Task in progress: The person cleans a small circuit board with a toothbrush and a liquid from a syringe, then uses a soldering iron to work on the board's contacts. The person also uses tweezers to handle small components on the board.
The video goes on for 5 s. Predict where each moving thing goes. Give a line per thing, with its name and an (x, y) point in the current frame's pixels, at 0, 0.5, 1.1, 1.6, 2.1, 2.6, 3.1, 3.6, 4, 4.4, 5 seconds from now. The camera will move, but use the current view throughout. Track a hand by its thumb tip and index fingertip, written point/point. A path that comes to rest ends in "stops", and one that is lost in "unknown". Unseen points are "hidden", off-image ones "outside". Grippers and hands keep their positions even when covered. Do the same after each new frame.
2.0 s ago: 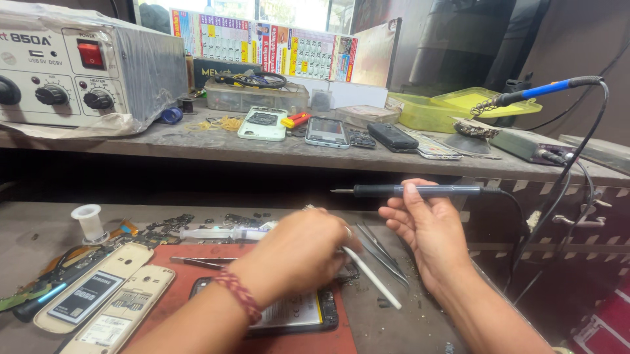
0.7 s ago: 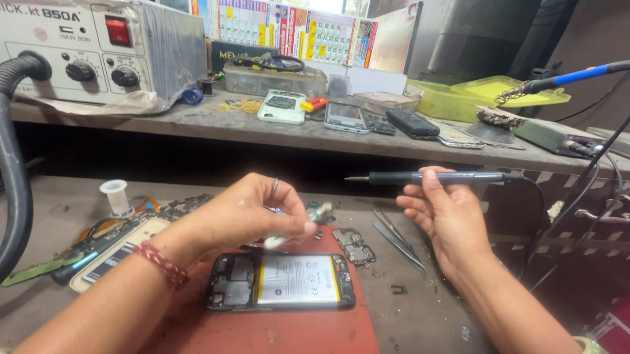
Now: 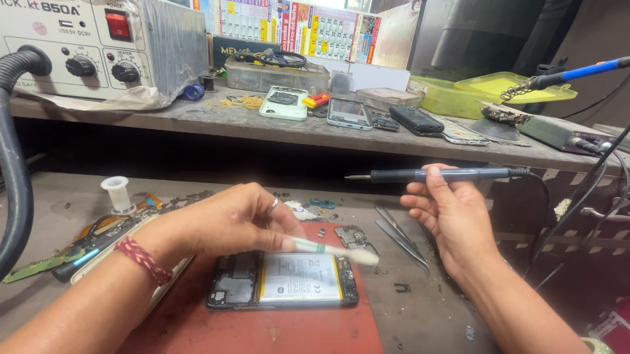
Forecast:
grey-blue soldering iron: (431, 175) (429, 176) (427, 176) (426, 176) (426, 176) (427, 175) (420, 185) (410, 200) stops
white and green toothbrush: (303, 245) (296, 256) (299, 257) (298, 255) (299, 210) (319, 213) (317, 225) stops
left hand: (288, 251)/(296, 242) (290, 253)/(298, 244) (292, 256)/(302, 248) (291, 259)/(302, 250) (300, 214)/(302, 202) (314, 214)/(323, 206) (308, 232)/(312, 228) (310, 269)/(319, 248) stops
right hand: (435, 170)/(425, 174) (432, 170)/(422, 173) (430, 170)/(420, 174) (428, 170)/(419, 174) (430, 171)/(420, 174) (434, 169)/(422, 174) (428, 172)/(421, 188) (410, 184)/(410, 199) (405, 186)/(408, 200) stops

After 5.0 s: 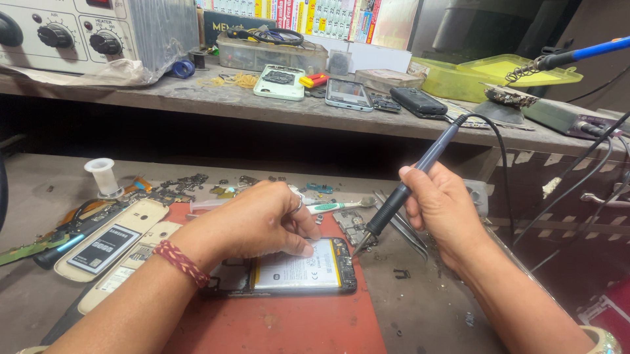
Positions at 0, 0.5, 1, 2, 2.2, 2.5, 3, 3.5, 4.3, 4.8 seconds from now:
grey-blue soldering iron: (409, 185) (409, 186) (410, 184) (411, 184) (410, 184) (411, 183) (413, 185) (405, 191) (400, 196) (400, 195)
right hand: (404, 171)/(406, 184) (404, 170)/(406, 183) (399, 171)/(405, 180) (403, 168)/(406, 180) (401, 169)/(405, 179) (400, 169)/(406, 177) (409, 165)/(416, 178) (399, 170)/(404, 182) (391, 176)/(399, 186) (389, 176)/(396, 184)

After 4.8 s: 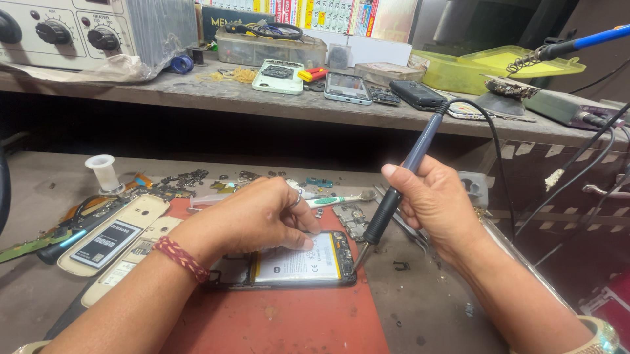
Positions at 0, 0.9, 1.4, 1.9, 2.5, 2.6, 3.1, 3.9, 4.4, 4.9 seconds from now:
grey-blue soldering iron: (400, 188) (405, 181) (402, 182) (403, 185) (426, 162) (439, 156) (473, 151) (469, 151) (466, 150) (456, 151)
curved metal tweezers: (405, 226) (405, 226) (405, 226) (405, 226) (405, 226) (405, 226) (405, 226) (405, 226) (402, 241) (326, 206)
left hand: (306, 249)/(313, 233) (306, 249)/(314, 233) (306, 249)/(312, 234) (306, 249)/(311, 233) (308, 233)/(315, 221) (306, 219)/(312, 209) (324, 201)/(332, 192) (373, 222)/(392, 223) (378, 222)/(378, 224) (312, 195)/(322, 189)
right hand: (389, 169)/(396, 177) (398, 162)/(402, 173) (394, 167)/(400, 177) (393, 167)/(401, 176) (427, 146)/(425, 160) (437, 142)/(433, 157) (475, 137)/(468, 145) (472, 135)/(465, 145) (470, 134)/(462, 144) (462, 136)/(453, 148)

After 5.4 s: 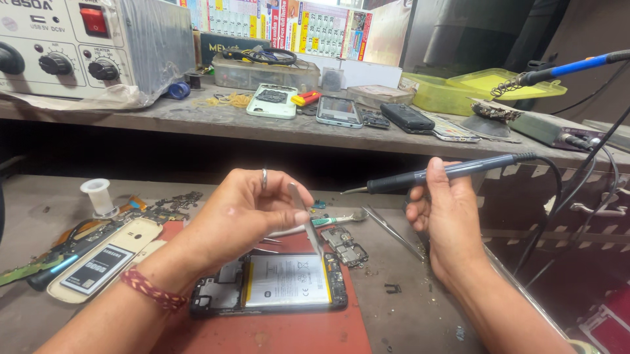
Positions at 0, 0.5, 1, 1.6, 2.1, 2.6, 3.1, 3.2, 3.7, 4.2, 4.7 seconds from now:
grey-blue soldering iron: (433, 175) (426, 177) (423, 177) (421, 178) (422, 178) (421, 178) (420, 177) (420, 179) (405, 202) (393, 206) (393, 206)
left hand: (306, 217)/(307, 207) (310, 217)/(310, 214) (310, 218)/(308, 213) (315, 214)/(313, 208) (314, 219)/(311, 215) (314, 217)/(312, 214) (314, 218)/(312, 214) (313, 211)/(312, 207) (317, 223)/(315, 218) (314, 226)/(314, 220) (316, 229)/(315, 223)
right hand: (436, 161)/(428, 174) (434, 162)/(425, 175) (429, 163)/(421, 176) (429, 162)/(419, 177) (431, 163)/(421, 178) (430, 162)/(420, 177) (430, 163)/(420, 178) (431, 163)/(420, 182) (405, 178)/(408, 196) (388, 186)/(389, 199) (385, 187)/(388, 199)

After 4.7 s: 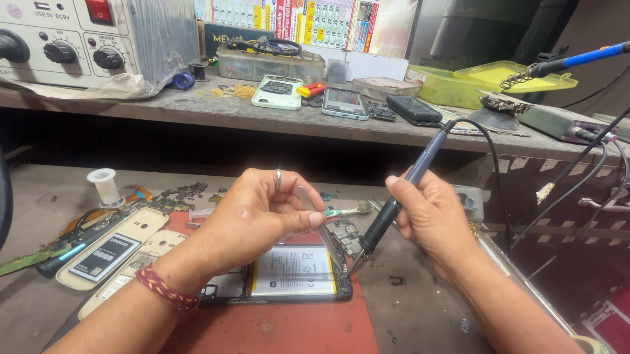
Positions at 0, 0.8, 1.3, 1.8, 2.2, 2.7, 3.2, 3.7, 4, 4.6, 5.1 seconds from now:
right hand: (391, 179)/(394, 191) (396, 175)/(402, 189) (393, 177)/(399, 188) (401, 174)/(400, 187) (402, 178)/(407, 177) (396, 197)/(399, 177) (386, 199)/(393, 179) (382, 190)/(398, 174) (376, 192)/(393, 176) stops

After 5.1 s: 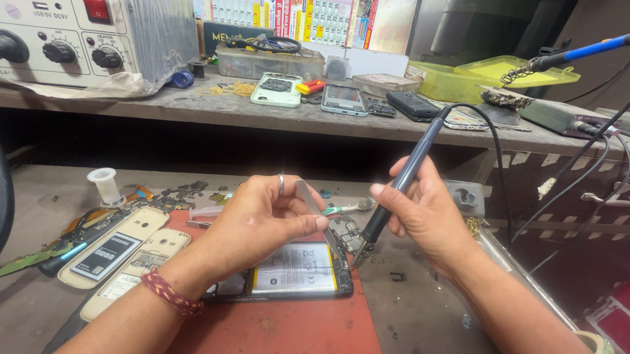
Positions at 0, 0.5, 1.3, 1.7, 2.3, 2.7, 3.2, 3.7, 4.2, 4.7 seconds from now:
right hand: (375, 189)/(392, 172) (374, 191)/(391, 172) (374, 190)/(390, 171) (375, 190)/(390, 170) (375, 192)/(388, 171) (383, 192)/(389, 169) (388, 193)/(391, 169) (381, 184)/(394, 167) stops

